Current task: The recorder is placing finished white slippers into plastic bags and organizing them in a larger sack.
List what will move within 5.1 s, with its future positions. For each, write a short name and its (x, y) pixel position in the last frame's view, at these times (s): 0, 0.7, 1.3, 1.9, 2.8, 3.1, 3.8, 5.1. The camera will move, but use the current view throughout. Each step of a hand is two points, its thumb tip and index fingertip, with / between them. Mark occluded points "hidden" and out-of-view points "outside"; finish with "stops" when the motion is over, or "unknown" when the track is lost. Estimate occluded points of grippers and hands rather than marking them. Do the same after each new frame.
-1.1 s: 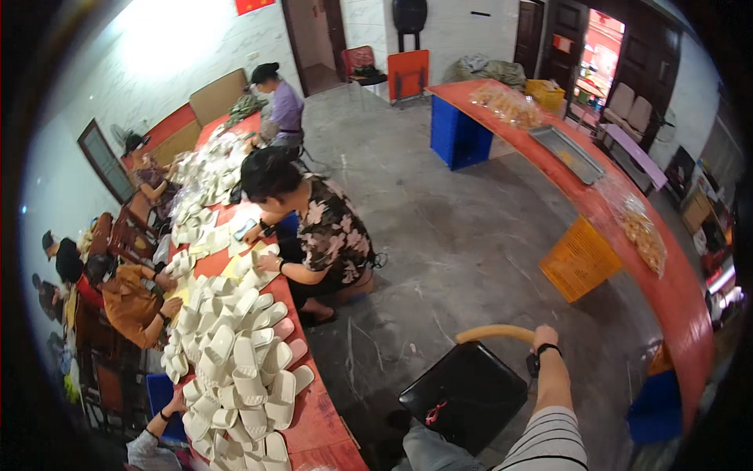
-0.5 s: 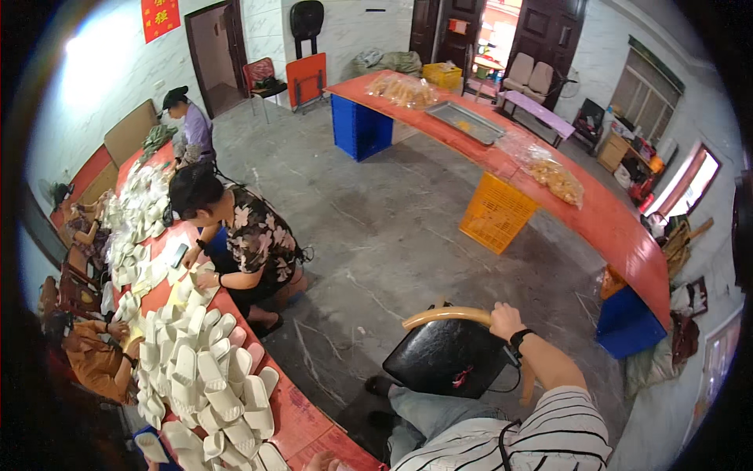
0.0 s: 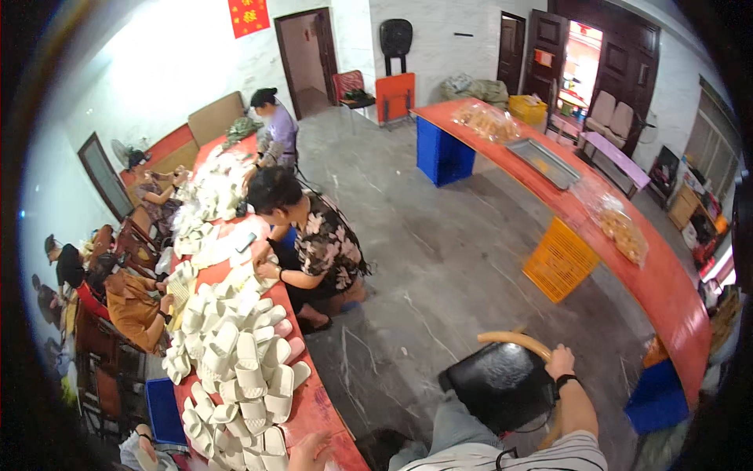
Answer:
black-seated chair with curved wooden backrest: (504, 379) (548, 323) (611, 329) stops
left hand: (326, 449)/(329, 434) (457, 356)/(454, 344) (476, 353)/(463, 348) (517, 441)/(503, 448) (530, 459)/(529, 459) outside (446, 470)/outside (520, 452)/(525, 450)
right hand: (548, 366)/(554, 358) (598, 308)/(601, 304) (540, 251)/(531, 229) (619, 260)/(632, 200) unknown

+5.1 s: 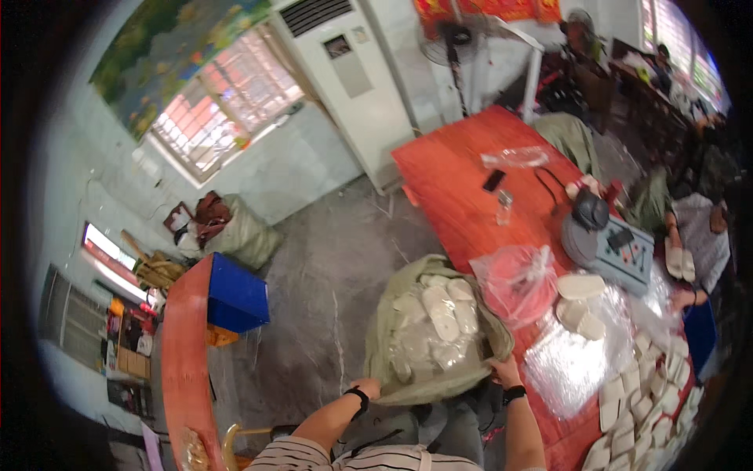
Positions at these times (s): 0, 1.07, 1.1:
large green woven sack of bagged slippers: (433, 332) (415, 378) (416, 381)
left hand: (374, 395)/(369, 391) (340, 373)/(352, 374) (342, 374)/(354, 376)
right hand: (494, 364)/(494, 354) (445, 468)/(441, 456) outside/(438, 460)

